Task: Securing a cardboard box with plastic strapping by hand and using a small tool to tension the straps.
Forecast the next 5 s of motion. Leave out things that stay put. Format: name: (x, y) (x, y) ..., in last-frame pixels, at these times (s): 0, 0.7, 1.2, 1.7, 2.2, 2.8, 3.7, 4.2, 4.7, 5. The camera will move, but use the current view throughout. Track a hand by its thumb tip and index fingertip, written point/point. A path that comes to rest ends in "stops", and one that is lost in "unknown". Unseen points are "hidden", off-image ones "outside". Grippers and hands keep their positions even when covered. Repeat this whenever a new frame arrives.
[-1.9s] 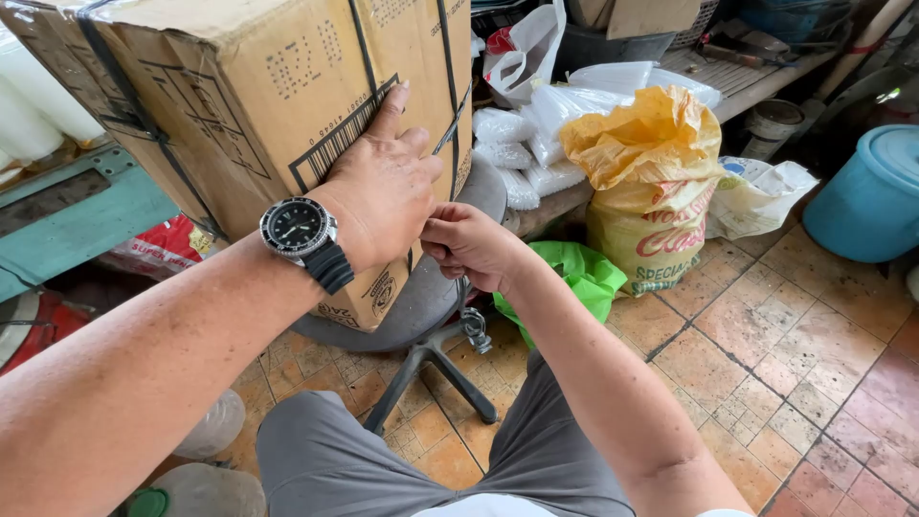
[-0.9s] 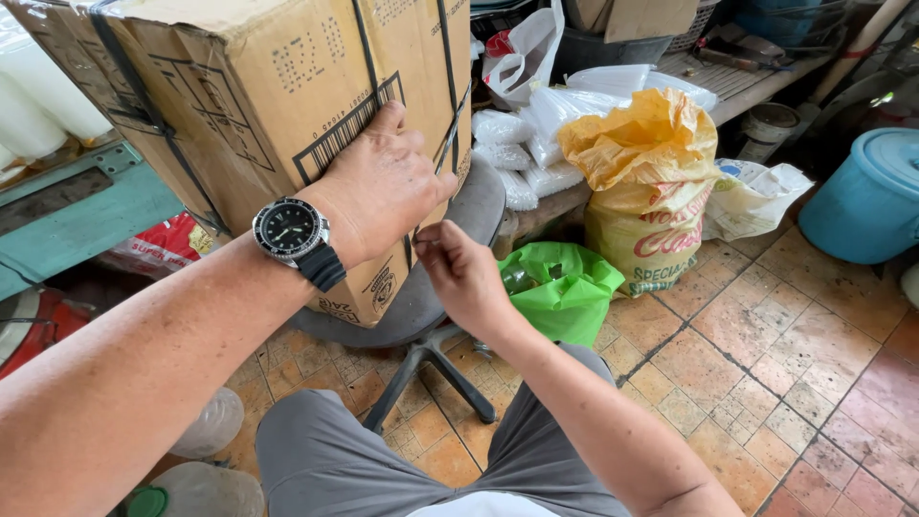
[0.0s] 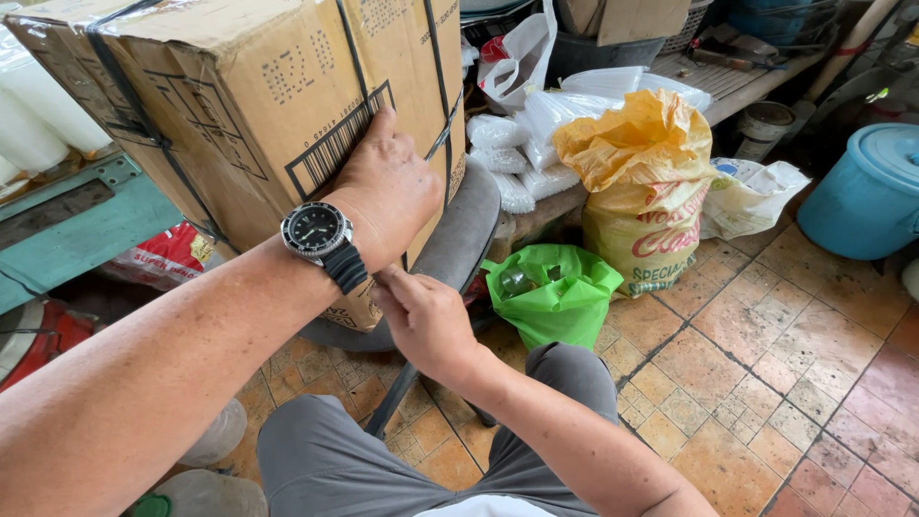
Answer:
left hand: (399, 213)/(406, 202) (422, 201)/(422, 197) (425, 185)/(415, 200) (420, 182)/(412, 198) (423, 178)/(421, 193) (421, 185)/(418, 192) (413, 192)/(415, 203) (414, 193)/(413, 196) (419, 193)/(410, 196) (421, 204)/(409, 197)
right hand: (376, 289)/(373, 276) (405, 220)/(400, 212) (412, 209)/(408, 205) (422, 212)/(414, 213) (422, 197)/(412, 206) (420, 219)/(406, 228) (405, 210)/(406, 206) (405, 216)/(405, 210) (413, 218)/(411, 221) (411, 223)/(409, 226)

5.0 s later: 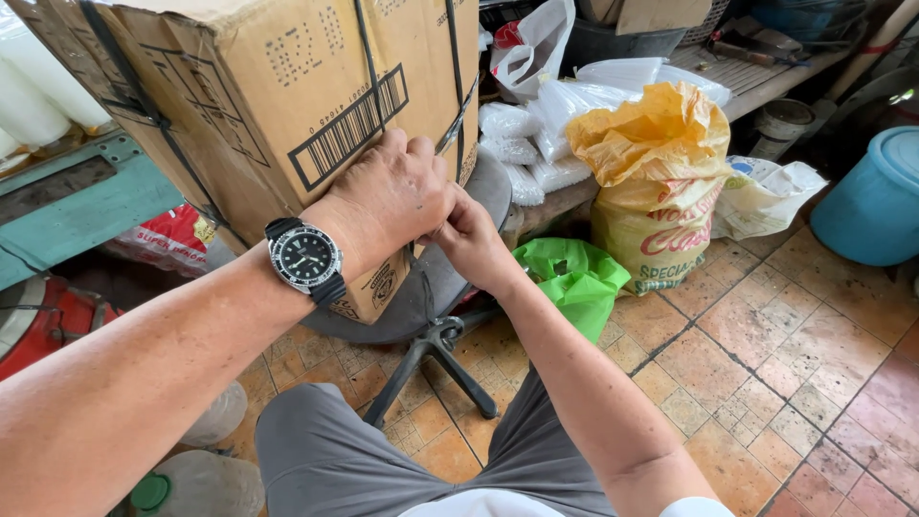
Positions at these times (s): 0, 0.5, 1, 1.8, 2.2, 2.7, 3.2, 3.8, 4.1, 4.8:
strapped cardboard box: (279, 115) (279, 115) (279, 115) (279, 115) (279, 115) (279, 115) (279, 115) (279, 115) (279, 115) (290, 97)
black plastic strap: (419, 244) (414, 247) (414, 242) (431, 227) (427, 236) (459, 235) (428, 288) (408, 223) (427, 214) (448, 208)
gray swivel chair: (424, 299) (424, 299) (424, 299) (424, 299) (424, 299) (424, 299) (424, 299) (424, 299) (424, 299) (401, 298)
left hand: (433, 193)/(422, 185) (428, 185)/(436, 186) (431, 181)/(439, 185) (420, 189)/(422, 197) (421, 186)/(433, 189) (421, 181)/(432, 190) (415, 248)/(435, 255) (391, 319)/(364, 310) (296, 132)/(251, 7) (305, 169)/(268, 51)
right hand: (422, 213)/(420, 216) (420, 216)/(410, 216) (434, 215)/(427, 225) (419, 215)/(444, 226) (437, 197)/(443, 208) (514, 258)/(520, 276) outside/(490, 516) (417, 263)/(399, 273) (491, 187)/(469, 236) (538, 168)/(519, 225)

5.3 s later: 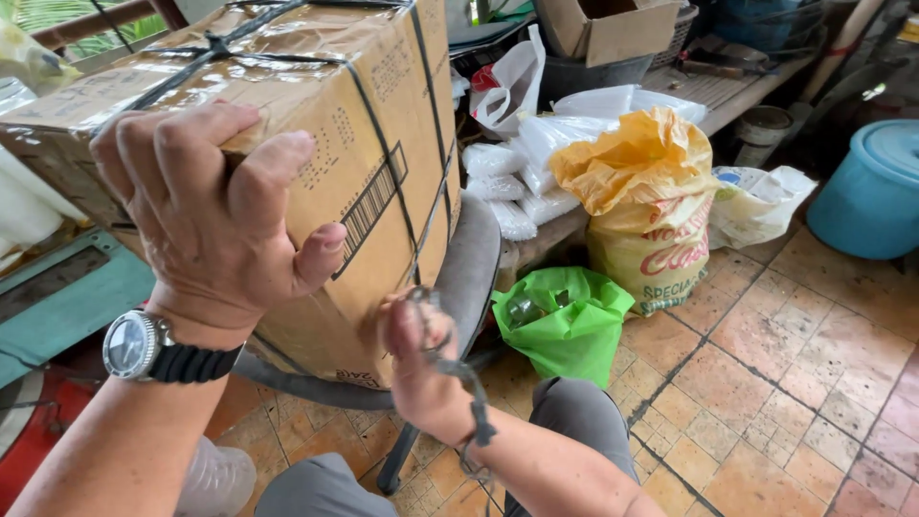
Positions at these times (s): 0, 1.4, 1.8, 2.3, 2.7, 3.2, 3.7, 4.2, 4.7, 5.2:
strapped cardboard box: (294, 180) (325, 224) (332, 200) (272, 212) (246, 193) (250, 190) (251, 173) (254, 219) (245, 220) (200, 237)
black plastic strap: (419, 294) (442, 263) (433, 277) (379, 330) (344, 367) (316, 401) (265, 397) (204, 379) (175, 348) (183, 348)
gray swivel chair: (388, 388) (367, 405) (398, 373) (359, 379) (377, 385) (369, 384) (364, 388) (377, 373) (363, 367) (378, 373)
left hand: (330, 238)/(286, 148) (184, 47)/outside (291, 317)/(287, 301) (412, 346)/(381, 301) (314, 384)/(324, 396) (284, 436)/(302, 449) (197, 456)/(242, 452) (106, 419)/(145, 436) (114, 369)/(128, 376) (128, 401)/(77, 345)
right hand: (418, 311)/(403, 340) (459, 247)/(480, 284) (436, 268)/(452, 299) (385, 340)/(399, 337) (355, 357)/(360, 349) (364, 348)/(339, 360) (325, 355)/(313, 355) (285, 345)/(277, 338) (248, 324)/(247, 329) (208, 326)/(210, 333)

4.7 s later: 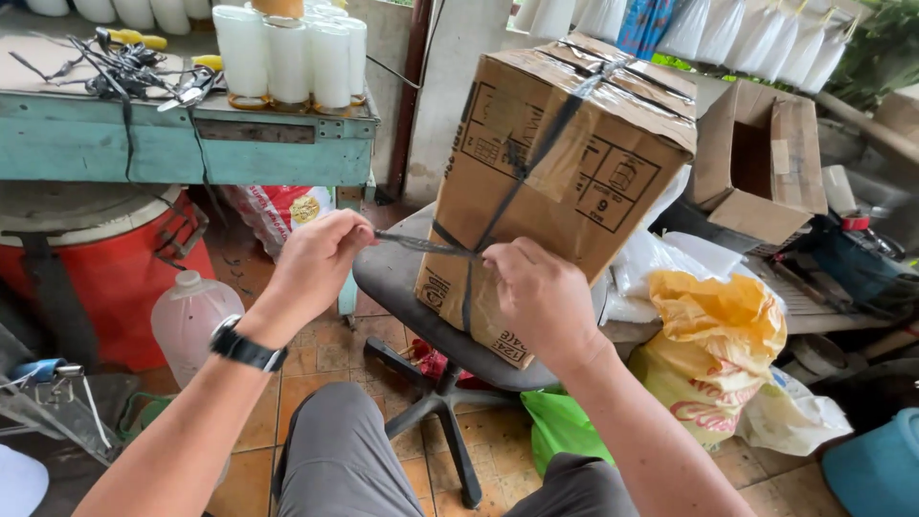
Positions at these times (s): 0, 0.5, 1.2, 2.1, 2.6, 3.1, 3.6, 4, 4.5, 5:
black plastic strap: (427, 246) (456, 251) (499, 303) (428, 368) (489, 373) (491, 355) (441, 296) (459, 224) (472, 209) (485, 211)
left hand: (369, 233)/(371, 244) (423, 264)/(413, 206) (440, 296)/(438, 316) (366, 364)/(360, 396) (411, 337)/(435, 343) (471, 363)/(475, 393) (427, 293)/(420, 308) (442, 213)/(440, 210) (457, 214)/(455, 205) (474, 222)/(473, 216)
right hand: (494, 262)/(491, 265) (490, 248)/(484, 253) (595, 283)/(578, 268) (508, 347)/(500, 359) (421, 422)/(422, 433) outside/(360, 516) (452, 308)/(450, 294) (485, 234)/(489, 234) (495, 209)/(499, 210) (501, 214)/(505, 215)

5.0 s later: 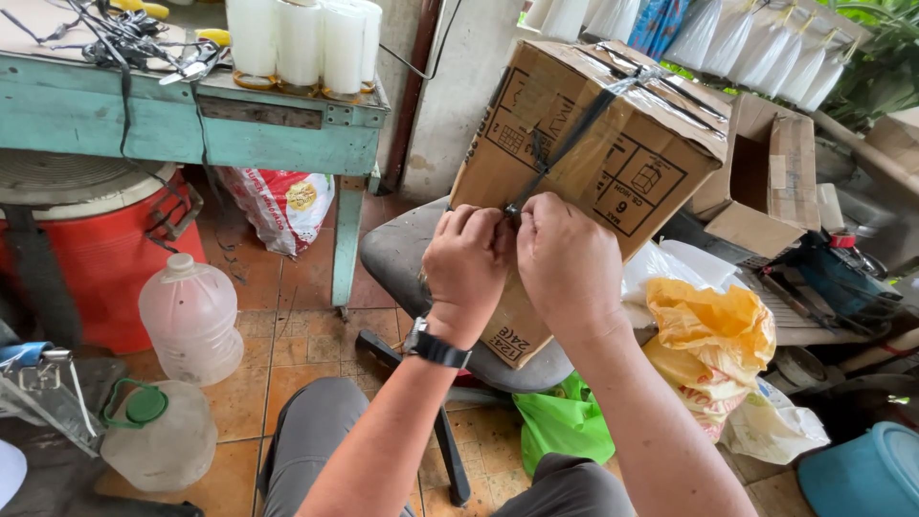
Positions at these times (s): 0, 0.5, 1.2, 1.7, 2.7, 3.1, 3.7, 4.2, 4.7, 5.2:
strapped cardboard box: (582, 175) (582, 175) (582, 175) (582, 175) (582, 175) (577, 183) (565, 191) (553, 197) (562, 206) (571, 201)
black plastic strap: (511, 213) (507, 230) (502, 236) (508, 239) (484, 309) (476, 303) (502, 291) (519, 306) (546, 318) (538, 317)
gray swivel chair: (481, 362) (481, 362) (481, 362) (481, 362) (481, 362) (476, 329) (492, 334) (529, 349) (501, 360) (477, 360)
left hand: (499, 223)/(498, 217) (515, 242)/(494, 238) (492, 247)/(490, 239) (501, 252)/(505, 266) (462, 397)/(466, 413) (439, 405)/(431, 417) (487, 373)/(491, 364) (737, 218)/(751, 179) (723, 199)/(746, 194) (768, 250)/(780, 196)
right hand: (529, 216)/(532, 217) (529, 221)/(535, 222) (516, 235)/(516, 238) (522, 241)/(523, 239) (508, 268)/(498, 285) (509, 292)/(511, 273) (522, 311)/(491, 309) (525, 312)/(540, 359) (573, 350)/(583, 391) (555, 355)/(559, 400)

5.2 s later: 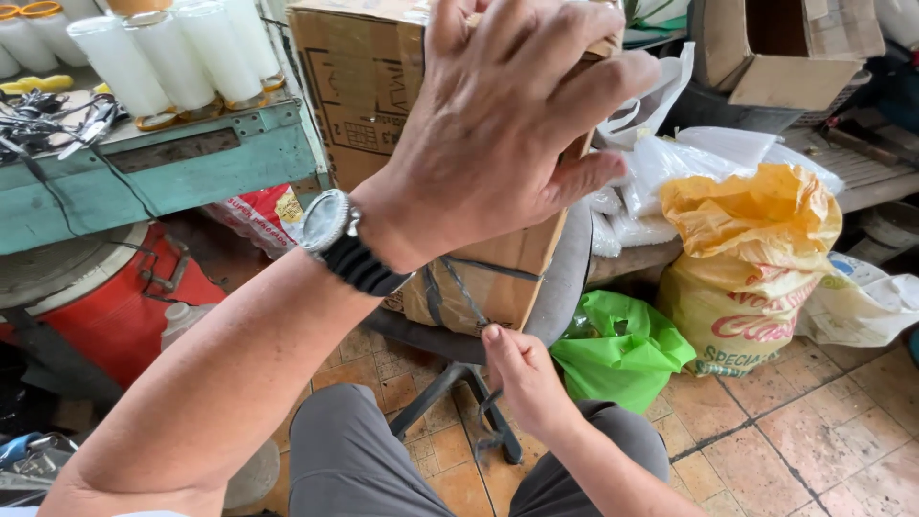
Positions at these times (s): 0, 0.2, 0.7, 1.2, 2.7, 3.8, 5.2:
strapped cardboard box: (438, 151) (463, 145) stops
black plastic strap: (462, 292) (467, 305) (448, 283) (440, 270) (423, 265) (416, 274) (383, 296)
left hand: (635, 155)/(629, 69) (481, 202)/(474, 183) (440, 285)/(449, 285) (442, 296)/(452, 297) (396, 250)/(390, 259) (403, 284)/(402, 276) (366, 416)/(360, 451)
right hand: (488, 330)/(507, 377) (481, 329)/(501, 378) (462, 349)/(477, 391) (442, 368)/(435, 393) (463, 290)/(452, 283) (416, 288)/(405, 305) (426, 338)/(393, 325)

